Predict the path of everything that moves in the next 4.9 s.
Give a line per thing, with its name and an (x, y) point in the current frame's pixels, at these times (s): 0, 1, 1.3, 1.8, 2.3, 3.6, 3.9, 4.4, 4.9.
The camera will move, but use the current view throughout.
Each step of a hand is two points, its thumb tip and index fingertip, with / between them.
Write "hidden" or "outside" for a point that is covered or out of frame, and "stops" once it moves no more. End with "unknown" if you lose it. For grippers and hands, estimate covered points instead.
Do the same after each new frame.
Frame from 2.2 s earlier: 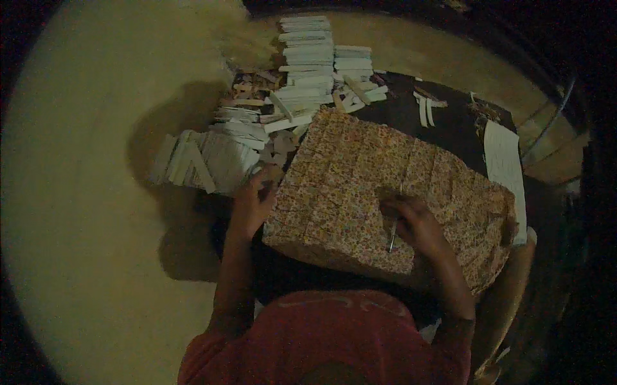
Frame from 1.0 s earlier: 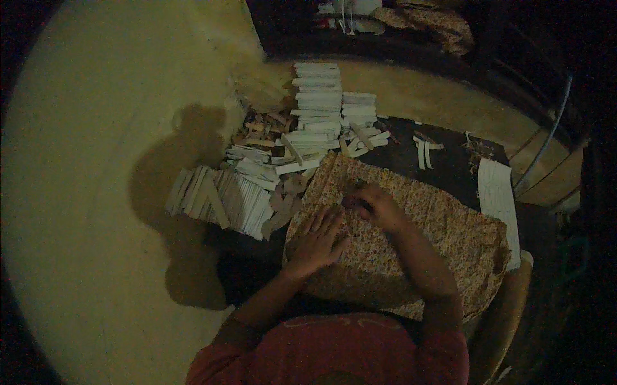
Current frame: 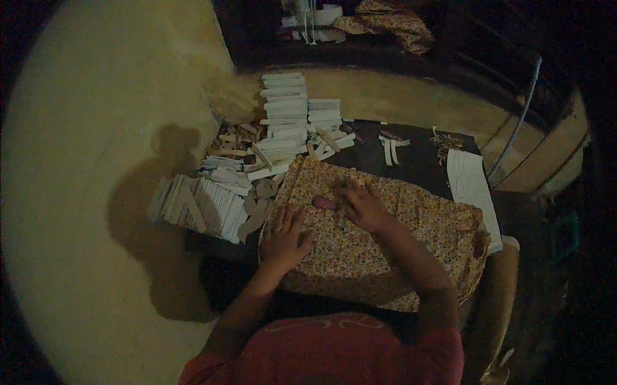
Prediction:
bunch of curved cardboard cutouts: (257, 205) (258, 205) (259, 204) (259, 206) (259, 209) (274, 202) (284, 199) (285, 198) (288, 194)
left hand: (312, 236)/(301, 213) (258, 242)/(257, 229) (262, 239)/(260, 228) (262, 236)/(259, 224) (267, 235)/(263, 222) (270, 226)/(257, 211) (266, 225)/(259, 210) (262, 219)/(261, 208) (262, 216)/(261, 204)
right hand: (348, 207)/(344, 190) (266, 216)/(263, 181) (266, 216)/(269, 177) (250, 202)/(262, 174) (249, 208)/(262, 190) (286, 194)/(292, 186) (299, 194)/(297, 185) (296, 197)/(294, 187) (299, 193)/(297, 186)

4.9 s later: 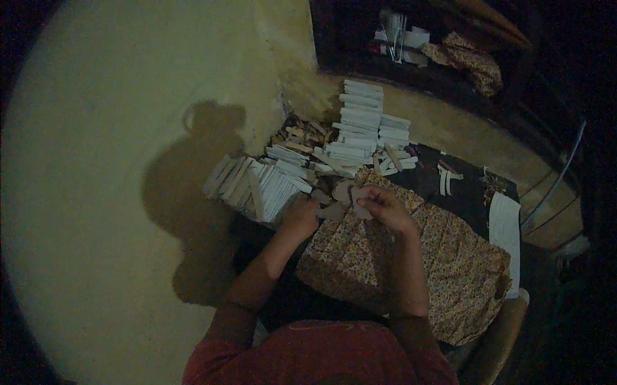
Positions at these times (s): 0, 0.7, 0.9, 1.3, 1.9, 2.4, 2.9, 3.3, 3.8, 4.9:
bunch of curved cardboard cutouts: (345, 200) (320, 220) (312, 219) (283, 171) (298, 230) (292, 210) (304, 127) (307, 133) (307, 133) hidden
white cardboard strip: hidden (316, 213) (314, 205) (281, 153) (268, 173) (256, 191) stops
rounded cardboard cutout: hidden hidden hidden hidden hidden hidden (323, 195) (323, 195) (324, 195) (305, 131)
left hand: (315, 216)/(315, 204) (306, 192)/(304, 188) (299, 189)/(298, 186) (235, 204)/(237, 195) (281, 237)/(292, 215) (308, 227)/(311, 217) (339, 229)/(343, 220) (336, 226)/(338, 223) (330, 223)/(333, 223) (332, 224)/(332, 225)
right hand: (360, 202)/(358, 195) (334, 225)/(330, 212) (328, 225)/(323, 215) (292, 172)/(291, 168) (299, 232)/(289, 220) (302, 213)/(300, 200) (322, 125)/(334, 115) (321, 190)/(329, 183) (329, 187)/(342, 189) (327, 149)/(329, 135)

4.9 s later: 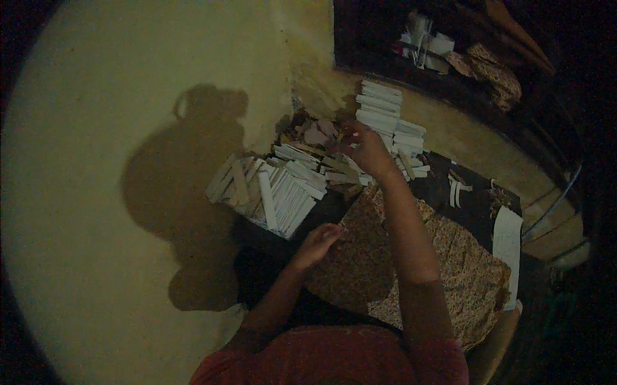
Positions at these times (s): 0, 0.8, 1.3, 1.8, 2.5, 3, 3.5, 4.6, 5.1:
beige cardboard strip: (340, 167) (344, 163) (362, 131) (363, 134) (367, 138) hidden hidden hidden hidden
left hand: (341, 232)/(341, 231) (339, 233)/(342, 228) (335, 230)/(338, 229) (332, 228)/(339, 227) (332, 229)/(337, 226) (330, 228)/(337, 226) (366, 185)/(367, 179) (377, 186)/(366, 175) (379, 177)/(358, 167)
right hand: (342, 153)/(344, 138) (350, 177)/(345, 168) (370, 143)/(362, 124) (368, 155)/(364, 141) (350, 166)/(346, 147) (357, 162)/(351, 141) (368, 156)/(374, 131) (365, 168)/(358, 155) (364, 160)/(359, 153)

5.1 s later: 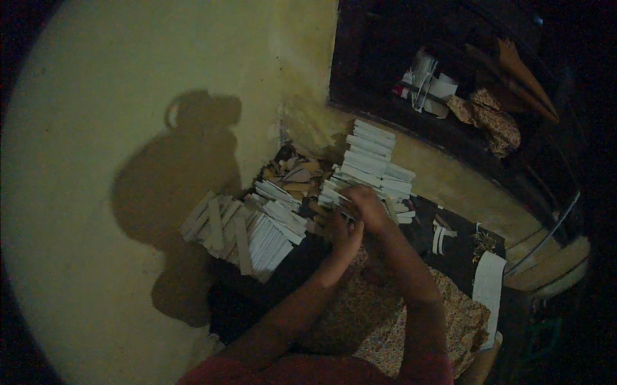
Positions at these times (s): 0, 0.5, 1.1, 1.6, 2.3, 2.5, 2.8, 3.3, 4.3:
narrow white strip: hidden hidden hidden (341, 197) (347, 189) (358, 167) (361, 162) (356, 163) hidden
left hand: (362, 221)/(341, 208) (364, 220)/(345, 206) (350, 217)/(347, 206) (343, 215)/(339, 204) (342, 212)/(346, 205) (342, 211)/(347, 205) (342, 212)/(347, 205) (343, 211)/(347, 205) (284, 204)/(289, 202)
right hand: (347, 202)/(343, 195) (358, 184)/(362, 170) (358, 211)/(358, 196) (350, 208)/(352, 198) (357, 199)/(359, 188) (366, 182)/(368, 171) (368, 176)/(367, 166) (366, 180)/(369, 171) (320, 237)/(316, 207)

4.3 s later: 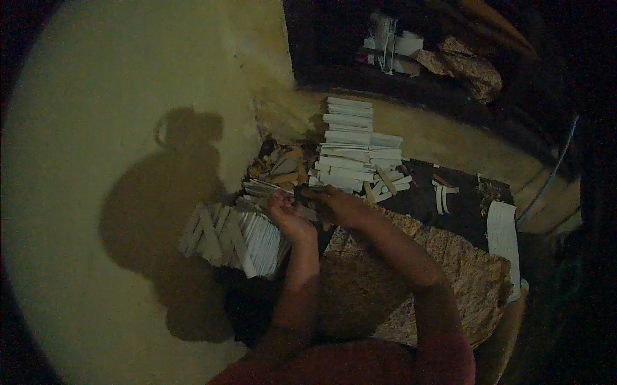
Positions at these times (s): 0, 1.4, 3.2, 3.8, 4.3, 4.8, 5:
small stack of cardboard templates: (304, 206) (334, 187) (355, 199) (333, 195) (350, 216) (348, 220) (348, 223)
left hand: (275, 198)/(280, 195) (328, 190)/(320, 185) (333, 199)/(341, 197) (330, 198)/(336, 204) (332, 199)/(343, 199) (341, 202)/(350, 206) (342, 208)/(353, 215)
right hand: (319, 222)/(309, 193) (335, 203)/(335, 189) (374, 190)/(371, 177) (373, 178)/(373, 173) (361, 214)/(355, 203) (355, 215)/(345, 202) (355, 219)/(345, 207)

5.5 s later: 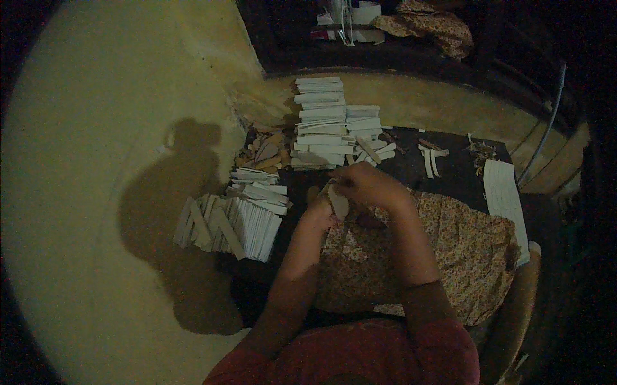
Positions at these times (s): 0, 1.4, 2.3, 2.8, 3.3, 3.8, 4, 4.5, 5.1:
small stack of cardboard templates: (336, 200) (345, 188) (340, 176) (335, 176) (327, 182) (274, 152) (261, 147) stops
left hand: (341, 183)/(344, 187) (331, 173)/(328, 166) (329, 170)/(344, 174) (326, 170)/(339, 171) (323, 172)/(332, 185) (292, 169)/(316, 163) (301, 171)/(326, 165) (319, 166)/(336, 170) (345, 186)/(343, 173)
right hand: (340, 190)/(335, 179) (347, 180)/(341, 171) (353, 168)/(347, 156) (346, 168)/(342, 160) (333, 175)/(332, 165) (280, 146)/(280, 135) (270, 140)/(274, 128) (387, 150)/(389, 143) (380, 156)/(383, 150)

